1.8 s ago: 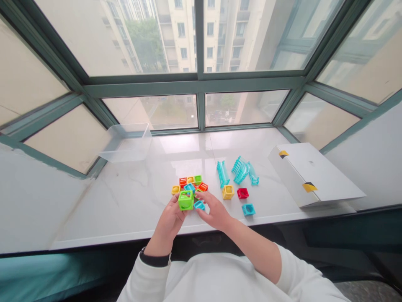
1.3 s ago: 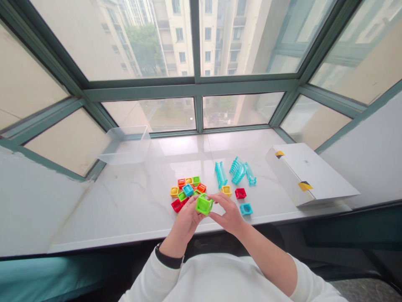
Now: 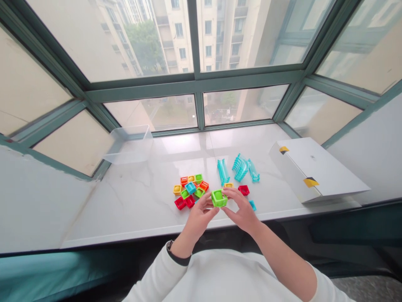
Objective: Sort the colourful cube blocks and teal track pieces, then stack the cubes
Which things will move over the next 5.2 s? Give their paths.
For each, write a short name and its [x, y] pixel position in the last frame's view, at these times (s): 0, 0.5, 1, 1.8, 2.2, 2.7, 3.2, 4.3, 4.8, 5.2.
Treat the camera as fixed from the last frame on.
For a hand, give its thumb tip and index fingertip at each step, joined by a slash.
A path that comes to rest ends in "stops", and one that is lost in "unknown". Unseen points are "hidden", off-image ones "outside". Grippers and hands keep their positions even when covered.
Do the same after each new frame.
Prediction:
green cube block: [219, 198] [226, 202] [234, 204] [232, 205] stops
left hand: [219, 208]/[214, 193] [225, 211]/[223, 195] [231, 212]/[231, 198] [230, 214]/[228, 202] [229, 215]/[227, 202] [229, 213]/[226, 201] [228, 212]/[228, 201] [228, 213]/[227, 200] [185, 197]/[184, 191] [180, 206]/[178, 197]
right hand: [224, 206]/[222, 193] [231, 207]/[226, 193] [240, 209]/[235, 198] [236, 210]/[233, 200] [234, 210]/[232, 201] [237, 201]/[237, 195] [234, 191]/[230, 186] [235, 190]/[231, 184] [224, 197]/[218, 193] [206, 212]/[199, 206]

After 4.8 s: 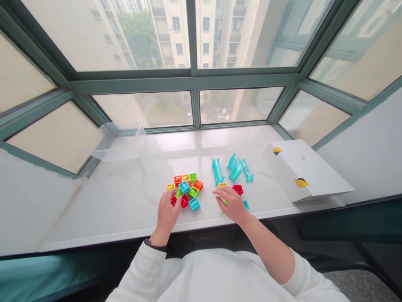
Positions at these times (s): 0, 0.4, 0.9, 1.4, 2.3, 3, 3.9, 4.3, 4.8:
red cube block: [173, 201] [172, 202] [176, 206] [173, 203] [197, 197] [203, 196] [216, 186] [228, 183] [249, 179]
left hand: [179, 197]/[178, 191] [173, 206]/[172, 197] [174, 212]/[176, 202] [173, 206]/[168, 196] [192, 198]/[190, 199] [204, 201]/[198, 189] [207, 196]/[204, 192] [203, 182]/[206, 183] [226, 186]/[226, 182]
right hand: [219, 197]/[212, 193] [199, 212]/[193, 206] [187, 220]/[180, 208] [187, 220]/[180, 207] [204, 201]/[200, 193] [205, 203]/[203, 190] [218, 192]/[218, 181] [228, 188]/[229, 178] [246, 184]/[247, 176]

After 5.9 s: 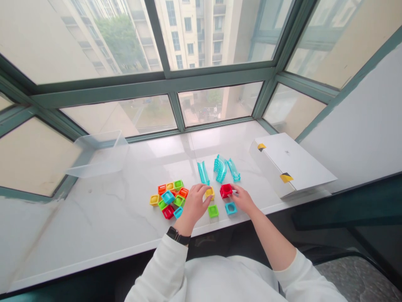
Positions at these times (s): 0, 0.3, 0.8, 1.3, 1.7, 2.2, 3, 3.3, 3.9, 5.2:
blue cube block: [168, 197] [168, 197] [168, 197] [168, 197] [168, 198] [167, 198] [152, 200] [169, 204] [181, 206] [183, 208]
left hand: [210, 195]/[212, 190] [188, 195]/[189, 189] [160, 214]/[159, 206] [165, 207]/[162, 195] [168, 204]/[165, 193] [167, 202]/[166, 194] [149, 202]/[156, 195] [168, 207]/[171, 194] [182, 210]/[179, 194] [184, 207]/[187, 200]
right hand: [230, 193]/[227, 185] [230, 193]/[228, 185] [235, 197]/[232, 184] [215, 201]/[208, 199] [183, 219]/[175, 206] [179, 222]/[174, 205] [173, 212]/[171, 196] [180, 207]/[181, 189] [191, 211]/[191, 196] [190, 214]/[190, 193]

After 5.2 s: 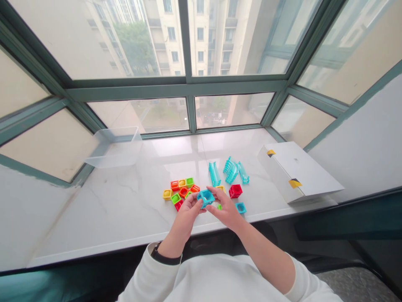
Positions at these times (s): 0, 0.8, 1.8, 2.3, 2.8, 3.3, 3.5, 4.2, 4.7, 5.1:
blue cube block: [205, 198] [232, 202] [243, 205] [241, 205] stops
left hand: [203, 199]/[203, 194] [213, 204]/[212, 197] [234, 202]/[237, 204] [231, 202]/[234, 203] [223, 199]/[234, 204] [159, 204]/[160, 203] [166, 207]/[166, 203] [176, 210]/[179, 203] [175, 210]/[179, 204] [175, 210]/[177, 206]
right hand: [206, 207]/[206, 188] [229, 209]/[231, 190] [242, 211]/[244, 197] [241, 212]/[241, 198] [239, 210]/[241, 196] [245, 204]/[246, 194] [225, 202]/[220, 195] [186, 221]/[180, 209] stops

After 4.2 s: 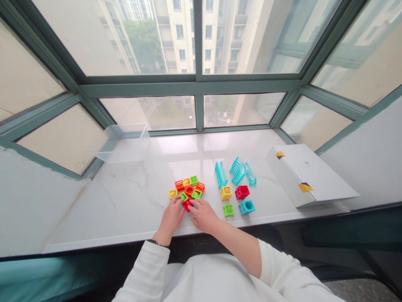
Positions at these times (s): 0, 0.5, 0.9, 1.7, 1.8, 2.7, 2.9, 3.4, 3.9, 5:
green cube block: [183, 197] [184, 198] [183, 199] [179, 203] [179, 205] [188, 202] [197, 202] [206, 200] [210, 196] [223, 197]
left hand: [182, 208]/[185, 201] [182, 207]/[185, 202] [181, 208]/[184, 204] [180, 206]/[175, 209] [179, 208]/[174, 211] [187, 201]/[183, 202] [196, 201]/[191, 199] [205, 206]/[201, 192] [210, 204]/[204, 187] [221, 209]/[215, 192]
right hand: [192, 219]/[186, 206] [194, 217]/[187, 206] [193, 217]/[188, 208] [196, 211]/[191, 210] [196, 211]/[191, 210] [196, 208]/[194, 200] [201, 207]/[200, 201] [213, 199]/[210, 196] [217, 203]/[216, 186] [223, 203]/[221, 198]

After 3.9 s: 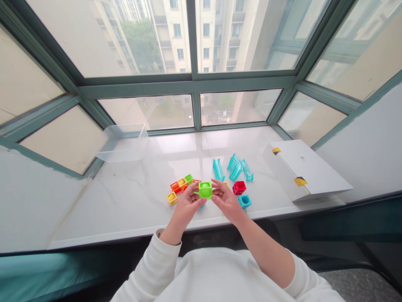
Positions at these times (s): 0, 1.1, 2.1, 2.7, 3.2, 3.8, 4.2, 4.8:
green cube block: [205, 190] [219, 191] [227, 202] stops
left hand: [206, 198]/[201, 183] [217, 202]/[211, 186] [224, 210]/[224, 198] [225, 210]/[224, 199] [225, 211]/[223, 201] [223, 211]/[223, 202] [223, 210]/[223, 202] [203, 190]/[203, 188]
right hand: [212, 197]/[212, 181] [218, 197]/[217, 193] [231, 210]/[225, 195] [233, 207]/[228, 198] [232, 207]/[228, 199] [233, 207]/[227, 199] [232, 207]/[227, 199] [218, 205]/[215, 203]

